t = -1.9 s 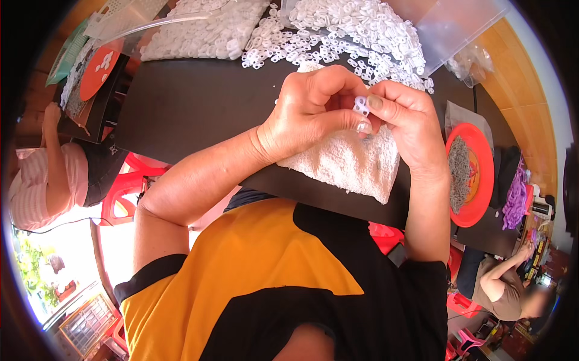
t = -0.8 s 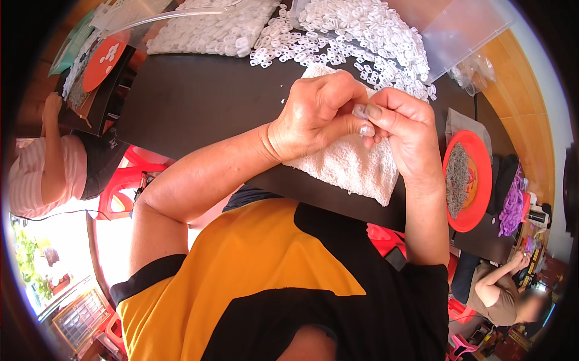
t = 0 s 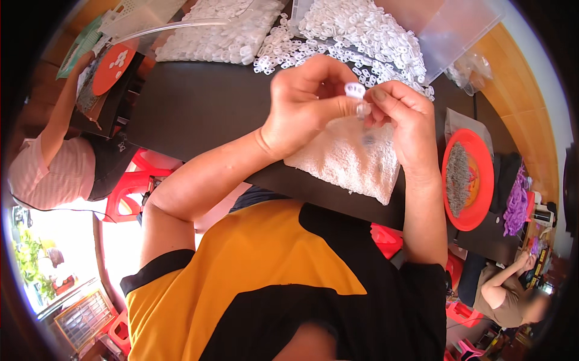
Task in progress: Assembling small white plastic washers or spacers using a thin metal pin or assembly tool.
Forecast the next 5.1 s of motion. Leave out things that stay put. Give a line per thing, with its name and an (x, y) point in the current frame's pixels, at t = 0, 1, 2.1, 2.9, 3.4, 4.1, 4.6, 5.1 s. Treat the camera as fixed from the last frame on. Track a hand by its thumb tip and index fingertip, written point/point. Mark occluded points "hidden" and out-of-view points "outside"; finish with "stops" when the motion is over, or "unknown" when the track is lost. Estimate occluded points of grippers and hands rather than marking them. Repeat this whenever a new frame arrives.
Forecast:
left hand: (363, 106)/(355, 82) (317, 73)/(314, 68) (347, 99)/(350, 110) (349, 102)/(353, 114) (356, 81)/(353, 84) (362, 71)/(358, 68) (378, 103)/(377, 100) (378, 107)/(377, 104)
right hand: (375, 91)/(367, 100) (352, 102)/(349, 99) (360, 104)/(361, 99) (366, 112)/(367, 107) (374, 102)/(376, 100) (394, 87)/(389, 87) (390, 88)/(391, 86) (386, 91)/(389, 88)

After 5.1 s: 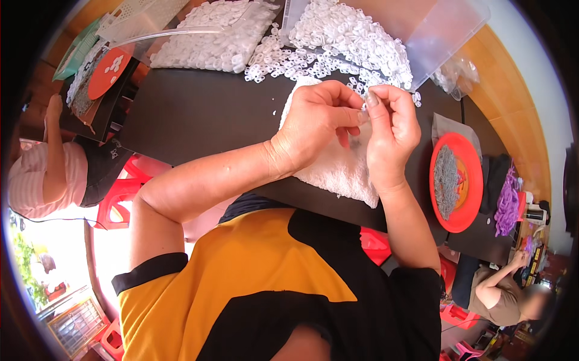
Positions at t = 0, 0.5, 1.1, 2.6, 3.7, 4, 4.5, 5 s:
small white plastic piece: (364, 106) (356, 95) (350, 99) (342, 98) (342, 103) (340, 105) (336, 107) (333, 107)
left hand: (363, 114)/(363, 110) (354, 104)/(356, 93) (349, 103)/(348, 102) (339, 100)/(340, 99) (341, 106)/(338, 108) (340, 108)/(337, 110) (336, 109)/(333, 111) (333, 110)/(330, 113)
right hand: (371, 97)/(374, 94) (365, 100)/(368, 94) (357, 102)/(362, 96) (352, 104)/(352, 101) (360, 114)/(353, 102) (358, 115)/(353, 107) (352, 119)/(347, 110) (348, 119)/(343, 110)

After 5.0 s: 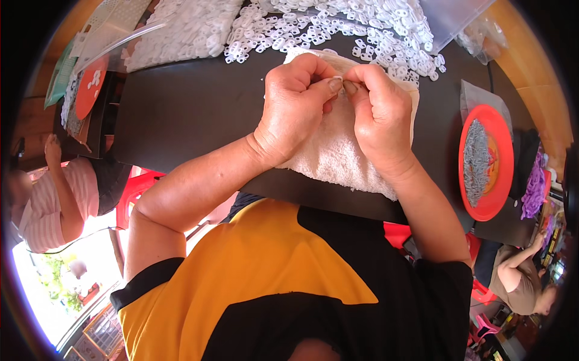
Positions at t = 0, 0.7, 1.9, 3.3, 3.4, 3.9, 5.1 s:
small white plastic piece: (338, 79) (342, 77) hidden (342, 68) (342, 67) (342, 65) (340, 61)
small white plastic piece: hidden hidden (324, 31) (374, 79) (374, 79) (371, 82) (359, 60)
left hand: (338, 83)/(335, 87) (339, 80)/(338, 82) (351, 103)/(359, 95) (343, 70)/(342, 76) (342, 70)/(341, 76) (340, 67)/(339, 73) (338, 62)/(335, 64)
right hand: (358, 93)/(351, 82) (364, 88)/(354, 78) (333, 26)/(325, 24) (400, 77)/(388, 68) (400, 76)/(390, 68) (378, 83)/(382, 81) (370, 60)/(363, 45)

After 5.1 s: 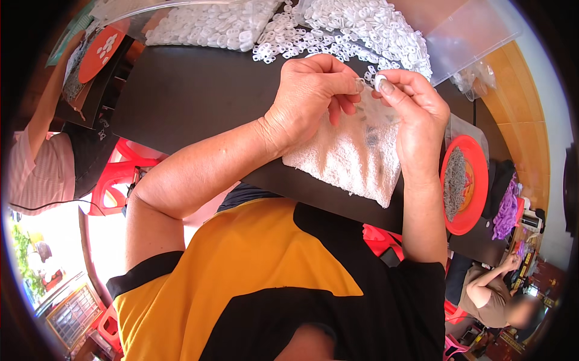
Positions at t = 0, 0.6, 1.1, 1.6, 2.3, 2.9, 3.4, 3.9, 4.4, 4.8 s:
small white plastic piece: (359, 81) (360, 86) (360, 87) (358, 87) (356, 86) (357, 90) (355, 81) (353, 88) (351, 89) (350, 92)
small white plastic piece: (380, 83) (370, 89) (362, 101) stops
left hand: (357, 82)/(354, 82) (359, 86)/(357, 87) (357, 90)/(356, 92) (355, 91)/(354, 92) (353, 86)/(350, 89) (355, 93)/(352, 92) (350, 83)/(350, 83) (351, 89)/(351, 87) (351, 93)/(347, 91) (350, 94)/(349, 92)
right hand: (384, 85)/(380, 72) (383, 95)/(378, 84) (378, 100)/(373, 92) (372, 100)/(369, 93) (365, 98)/(364, 93) (368, 98)/(365, 93) (366, 94)/(364, 89) (367, 102)/(362, 94) stops

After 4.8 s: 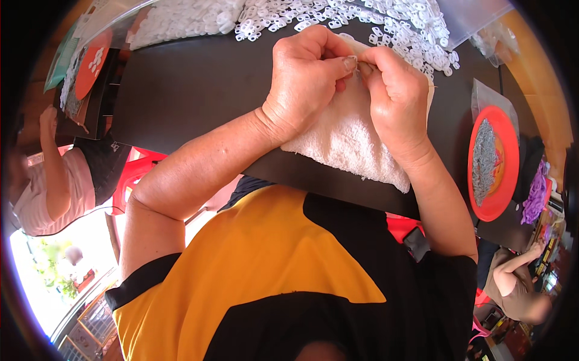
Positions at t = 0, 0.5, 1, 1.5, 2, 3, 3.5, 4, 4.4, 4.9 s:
small white plastic piece: (353, 59) (347, 44) (348, 37) (351, 41) (351, 42) (361, 45) (367, 50) (364, 53) (365, 61) (367, 69)
small white plastic piece: (358, 68) (358, 68) (354, 64) hidden hidden (370, 47) (372, 52) (371, 51) (367, 55) (369, 61)
left hand: (353, 62)/(352, 60) (344, 48)/(343, 46) (341, 39)/(343, 39) (344, 42)/(346, 42) (345, 44)/(347, 44) (358, 46)/(352, 40) (364, 56)/(365, 41) (366, 63)/(364, 42) (366, 70)/(366, 41) (364, 76)/(372, 47)
right hand: (374, 71)/(365, 65) (383, 54)/(375, 44) (365, 65)/(370, 63) (394, 68)/(390, 63) (398, 76)/(397, 70) (393, 47)/(384, 34) (390, 49)/(383, 37) (388, 54)/(383, 43) (387, 57)/(382, 45) (382, 60)/(375, 51)

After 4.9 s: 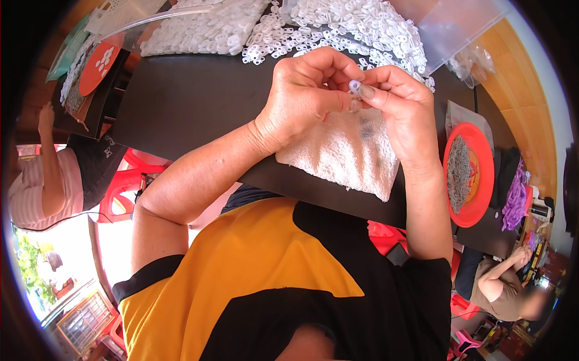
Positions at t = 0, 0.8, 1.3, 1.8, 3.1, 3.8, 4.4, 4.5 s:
small white plastic piece: (356, 87) (360, 87) (361, 87) (360, 86) (361, 90) (360, 94) (370, 88) (371, 88)
left hand: (350, 100)/(358, 76) (356, 99)/(358, 78) (356, 99)/(360, 77) (354, 98)/(360, 77) (355, 102)/(358, 81) (352, 107)/(359, 86) (353, 98)/(357, 86) (349, 97)/(354, 88)
right hand: (365, 87)/(360, 79) (371, 84)/(365, 79) (374, 84)/(367, 77) (371, 85)/(367, 78) (375, 86)/(365, 87) (374, 91)/(365, 94) (380, 87)/(372, 87) (381, 87)/(373, 86)

